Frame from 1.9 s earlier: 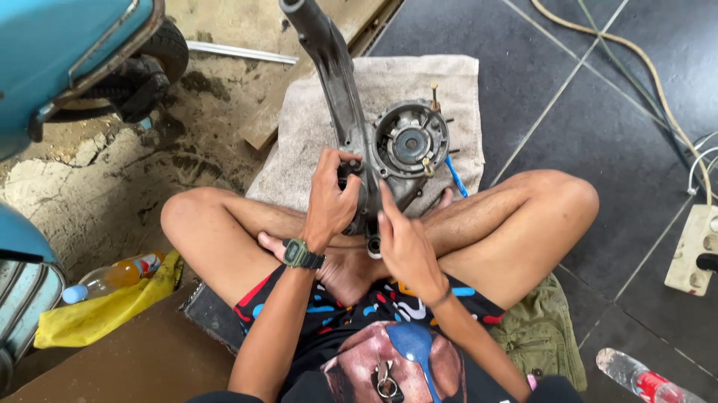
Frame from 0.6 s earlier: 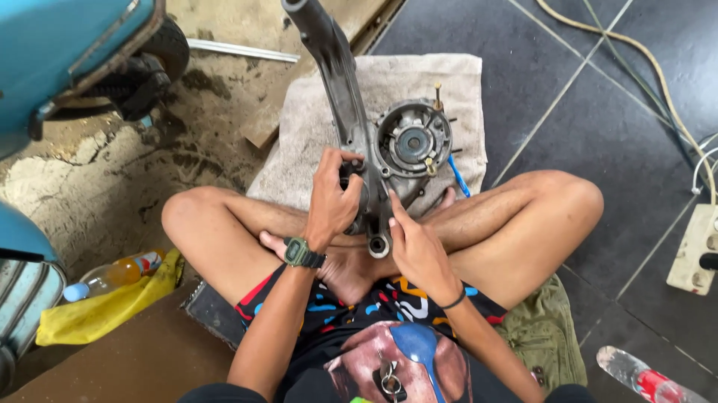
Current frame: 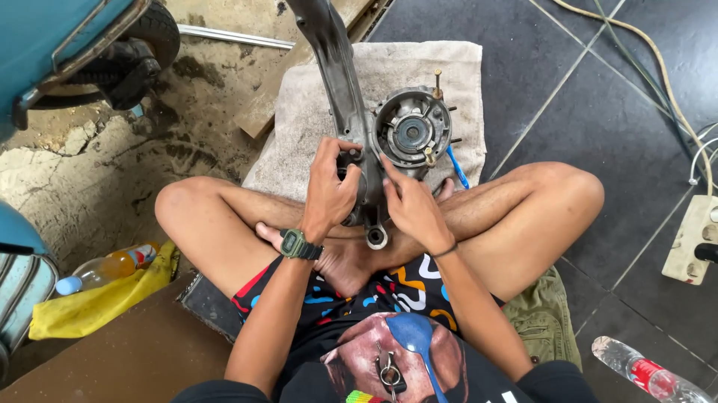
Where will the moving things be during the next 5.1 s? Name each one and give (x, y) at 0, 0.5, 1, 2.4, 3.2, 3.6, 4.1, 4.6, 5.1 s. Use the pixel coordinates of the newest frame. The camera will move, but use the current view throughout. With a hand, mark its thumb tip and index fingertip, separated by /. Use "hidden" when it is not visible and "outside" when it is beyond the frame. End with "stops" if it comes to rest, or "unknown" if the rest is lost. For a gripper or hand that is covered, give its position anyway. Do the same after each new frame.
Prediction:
right hand: (388, 185)/(380, 159) (392, 189)/(382, 164) (398, 195)/(381, 169) (393, 185)/(383, 162) (394, 191)/(382, 158) (389, 190)/(376, 155) (395, 217)/(384, 182) (389, 202)/(381, 170) (388, 195)/(378, 163)

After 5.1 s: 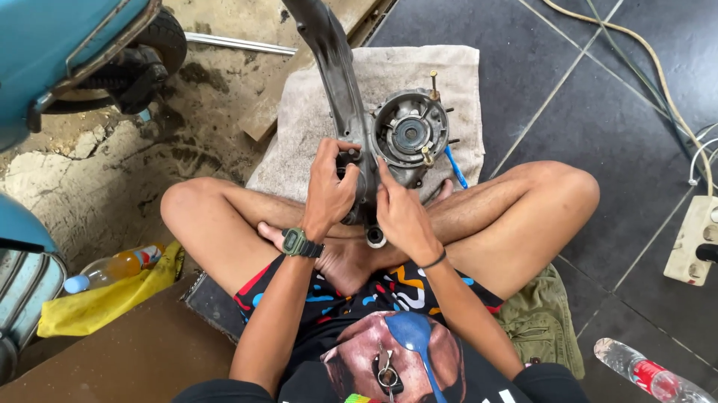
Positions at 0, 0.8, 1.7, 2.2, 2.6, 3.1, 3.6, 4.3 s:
right hand: (385, 191)/(375, 160) (383, 198)/(370, 154) (388, 216)/(378, 182) (382, 188)/(375, 158) (380, 192)/(371, 158) (385, 203)/(375, 167) (392, 206)/(381, 176) (398, 205)/(384, 176)

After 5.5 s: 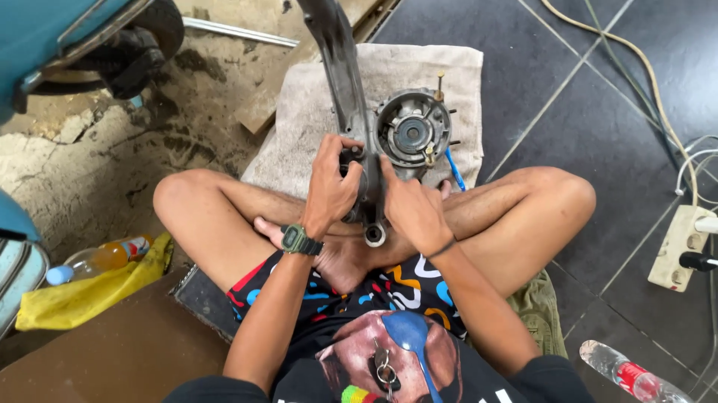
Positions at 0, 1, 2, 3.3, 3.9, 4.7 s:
right hand: (397, 192)/(383, 159) (385, 159)/(375, 130) (391, 179)/(378, 154) (406, 203)/(392, 170) (405, 198)/(388, 163) (400, 190)/(386, 157)

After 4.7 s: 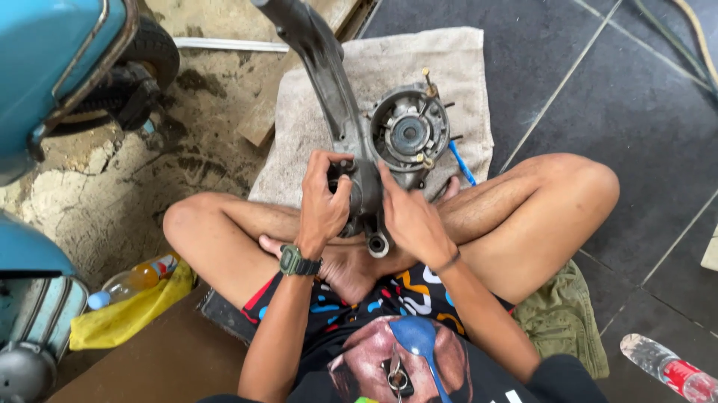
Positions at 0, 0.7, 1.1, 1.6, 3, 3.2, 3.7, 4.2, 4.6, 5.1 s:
right hand: (389, 196)/(374, 161) (387, 183)/(373, 160) (384, 184)/(370, 155) (387, 199)/(373, 165) (389, 224)/(374, 187) (380, 196)/(368, 163) (387, 230)/(370, 189) (386, 220)/(372, 185) (382, 213)/(364, 171) (374, 184)/(361, 156)

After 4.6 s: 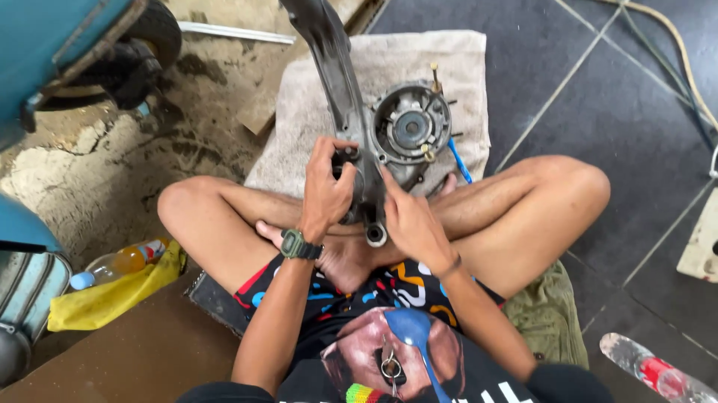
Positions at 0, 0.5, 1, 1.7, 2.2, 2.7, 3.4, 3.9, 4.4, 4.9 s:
right hand: (392, 199)/(374, 158) (384, 172)/(372, 144) (386, 184)/(375, 154) (381, 173)/(370, 143) (382, 180)/(370, 145) (393, 210)/(381, 175) (384, 185)/(371, 148) (387, 215)/(374, 172) (386, 204)/(371, 159) (387, 180)/(374, 148)

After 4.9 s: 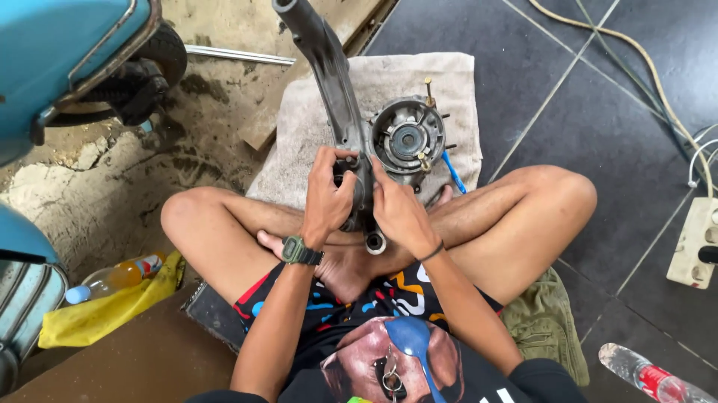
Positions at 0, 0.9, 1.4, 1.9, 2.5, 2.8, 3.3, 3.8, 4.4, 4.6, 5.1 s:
grey metal scooter engine crankcase: (366, 140) (361, 138) (360, 140) (360, 140) (357, 138) (361, 140) (370, 139) (380, 141) (399, 107) (401, 112) (397, 104)
small cleaning brush with red handle: hidden hidden hidden hidden hidden (394, 219) (398, 218) (411, 224) (545, 101) (544, 37) outside
left hand: (347, 172)/(358, 155) (357, 173)/(353, 153) (351, 177)/(351, 155) (348, 176)/(351, 154) (345, 174)/(346, 152) (348, 173)/(352, 151) (323, 119)/(326, 103) (342, 25)/(335, 16) (264, 97)/(247, 97) (309, 157)/(288, 160) (338, 189)/(317, 192)
right hand: (383, 190)/(371, 160) (381, 193)/(369, 162) (392, 220)/(381, 191) (387, 203)/(374, 171) (388, 210)/(376, 180) (388, 233)/(391, 215) (379, 231)/(392, 225) (390, 243)/(392, 242) (515, 94)/(513, 111) (508, 51)/(510, 61) (478, 20)/(482, 29)

